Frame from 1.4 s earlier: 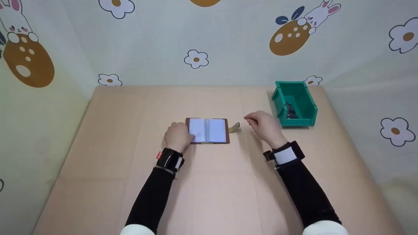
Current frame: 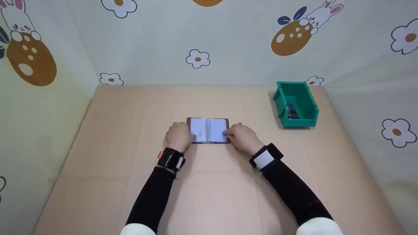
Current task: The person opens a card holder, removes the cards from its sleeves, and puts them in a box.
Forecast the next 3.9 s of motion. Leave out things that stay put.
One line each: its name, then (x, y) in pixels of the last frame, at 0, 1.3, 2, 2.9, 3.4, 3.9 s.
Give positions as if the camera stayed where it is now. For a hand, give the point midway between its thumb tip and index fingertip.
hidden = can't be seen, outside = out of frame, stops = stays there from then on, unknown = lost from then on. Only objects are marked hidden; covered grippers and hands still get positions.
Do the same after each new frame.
left hand: (187, 136) (187, 136) (187, 136) (190, 136) (196, 134) (204, 134)
right hand: (223, 136) (207, 138) (208, 137) (221, 134) (222, 134) (222, 138)

